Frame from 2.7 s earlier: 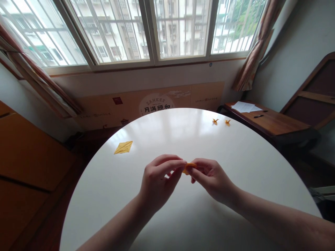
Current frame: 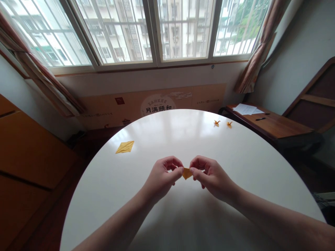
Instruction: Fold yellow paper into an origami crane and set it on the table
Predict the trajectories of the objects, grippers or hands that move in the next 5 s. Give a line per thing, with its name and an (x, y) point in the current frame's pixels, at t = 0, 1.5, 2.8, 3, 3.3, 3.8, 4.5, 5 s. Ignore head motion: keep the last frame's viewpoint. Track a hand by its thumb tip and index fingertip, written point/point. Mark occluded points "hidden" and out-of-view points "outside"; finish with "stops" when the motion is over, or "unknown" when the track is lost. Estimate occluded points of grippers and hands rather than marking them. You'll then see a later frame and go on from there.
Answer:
left hand: (184, 170)/(184, 171) (188, 165)/(188, 167) (183, 169)/(186, 169) (183, 170)/(188, 168) (185, 169)/(189, 169) (186, 171)/(188, 171) (180, 171)/(182, 172) (180, 170)/(185, 163)

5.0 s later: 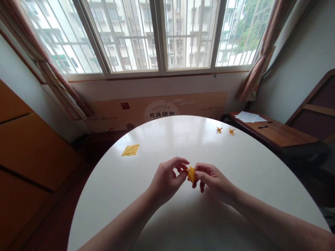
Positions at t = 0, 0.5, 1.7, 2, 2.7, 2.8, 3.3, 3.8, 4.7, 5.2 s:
left hand: (185, 173)/(189, 167) (193, 173)/(193, 171) (187, 172)/(184, 171) (186, 173)/(185, 172) (190, 164)/(188, 166) (191, 165)/(187, 166) (189, 168)/(187, 163) (188, 169)/(188, 164) (187, 167)/(190, 168) (190, 167)/(189, 165)
right hand: (192, 173)/(193, 181) (195, 174)/(195, 180) (190, 172)/(190, 174) (189, 173)/(190, 174) (192, 169)/(191, 170) stops

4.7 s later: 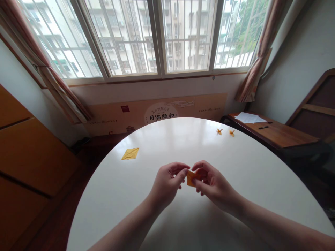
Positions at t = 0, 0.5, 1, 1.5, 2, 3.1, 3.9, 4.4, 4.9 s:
small folded yellow origami paper: (192, 178) (193, 177) (192, 177) (192, 174) (191, 175) (190, 171) (192, 170) (195, 172) (195, 177)
left hand: (189, 170)/(191, 171) (191, 171)/(190, 168) (190, 169)/(189, 179) (181, 159)/(180, 170) (192, 173)/(192, 179) (189, 168)/(191, 175) (186, 168)/(189, 175) (190, 174)/(192, 173) (188, 178)/(191, 180)
right hand: (192, 181)/(192, 174) (192, 180)/(193, 172) (192, 178)/(194, 171) (194, 175)/(195, 168) (192, 176)/(194, 171) (191, 175)/(191, 177) (197, 170)/(200, 177) (193, 173)/(193, 175) (192, 178)/(191, 181)

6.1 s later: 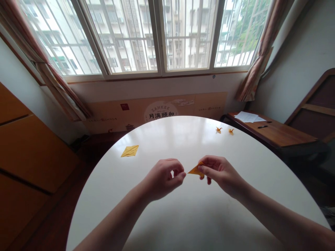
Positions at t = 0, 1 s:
left hand: (182, 175)/(181, 181) (187, 181)/(188, 184)
right hand: (197, 168)/(197, 171) (193, 178)/(192, 183)

